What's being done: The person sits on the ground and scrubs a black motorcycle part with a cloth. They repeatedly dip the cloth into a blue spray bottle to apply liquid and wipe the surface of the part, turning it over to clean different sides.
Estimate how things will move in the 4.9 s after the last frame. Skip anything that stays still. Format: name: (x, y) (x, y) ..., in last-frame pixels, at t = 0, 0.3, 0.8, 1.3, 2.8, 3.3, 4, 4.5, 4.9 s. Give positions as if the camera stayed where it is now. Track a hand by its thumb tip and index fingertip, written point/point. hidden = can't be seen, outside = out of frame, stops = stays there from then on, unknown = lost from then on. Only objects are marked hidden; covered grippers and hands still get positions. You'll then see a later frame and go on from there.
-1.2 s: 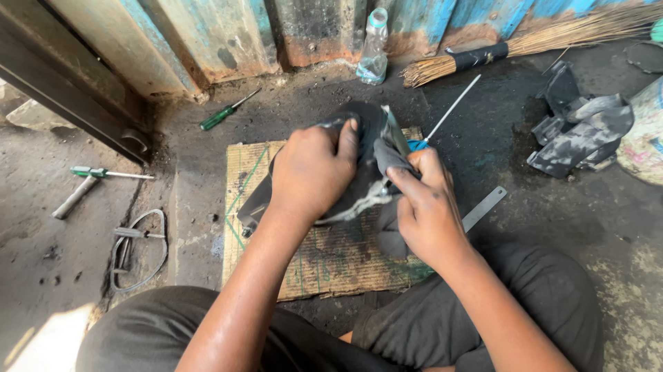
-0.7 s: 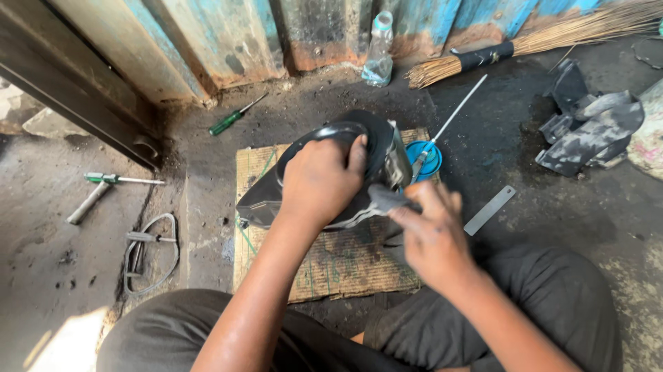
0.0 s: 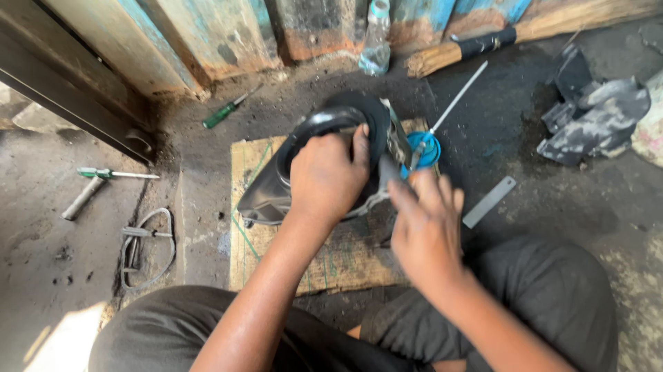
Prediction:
black motorcycle fan cover: (326, 155) (343, 169) (340, 169) (341, 171) (345, 175) (345, 170) (346, 157) (346, 101) (316, 110)
dark grey cloth: (391, 181) (403, 215) (395, 218) (398, 221) (395, 175) (393, 221) (407, 228) (370, 265) (396, 124)
left hand: (367, 129)/(352, 155) (355, 126)/(339, 157) (350, 125)/(336, 155) (354, 127)/(337, 156) (350, 127)/(334, 157) (355, 125)/(335, 153) (334, 106)/(326, 137) (335, 130)/(347, 153) (340, 139)/(384, 149)
right hand: (407, 212)/(390, 182) (425, 200)/(404, 175) (413, 203)/(394, 186) (424, 195)/(406, 172) (408, 190)/(391, 164) (412, 202)/(400, 165) (436, 199)/(429, 172) (388, 211)/(405, 155) (409, 184)/(404, 126)

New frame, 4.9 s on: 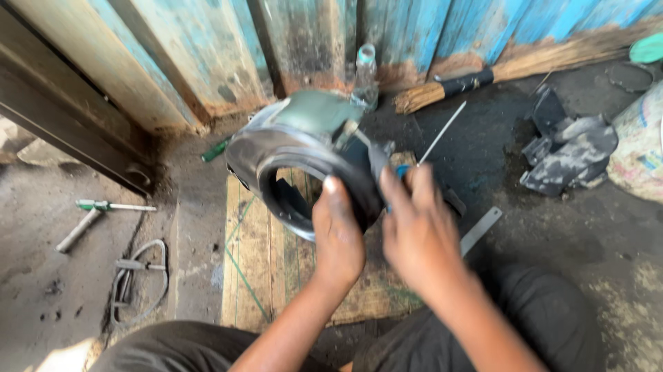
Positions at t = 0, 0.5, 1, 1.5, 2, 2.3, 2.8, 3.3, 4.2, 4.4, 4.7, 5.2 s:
black motorcycle fan cover: (306, 155) (289, 161) (306, 147) (305, 134) (342, 209) (319, 206) (309, 216) (319, 214) (321, 205) (327, 189) (319, 188) (321, 195)
dark grey cloth: (379, 165) (379, 264) (393, 202) (380, 258) (387, 201) (361, 270) (335, 261) (325, 268) (331, 234) (343, 207) (341, 214) (340, 228)
left hand: (328, 181)/(369, 189) (318, 192)/(353, 198) (333, 192)/(369, 198) (305, 168)/(346, 195) (304, 153)/(343, 180) (287, 144)/(320, 173) (285, 142)/(318, 173) (299, 144)/(305, 173) (312, 123)/(318, 151) (307, 127)/(320, 162) (289, 118)/(307, 144) (300, 128)/(316, 168)
right hand: (394, 221)/(387, 167) (390, 220)/(371, 173) (402, 229)/(390, 198) (400, 241)/(385, 197) (407, 208)/(380, 191) (388, 246)/(363, 221) (356, 272)/(334, 263) (358, 284)/(331, 274) (350, 261)/(331, 240) (368, 226)/(352, 203) (359, 245)/(343, 214) (360, 249)/(339, 228)

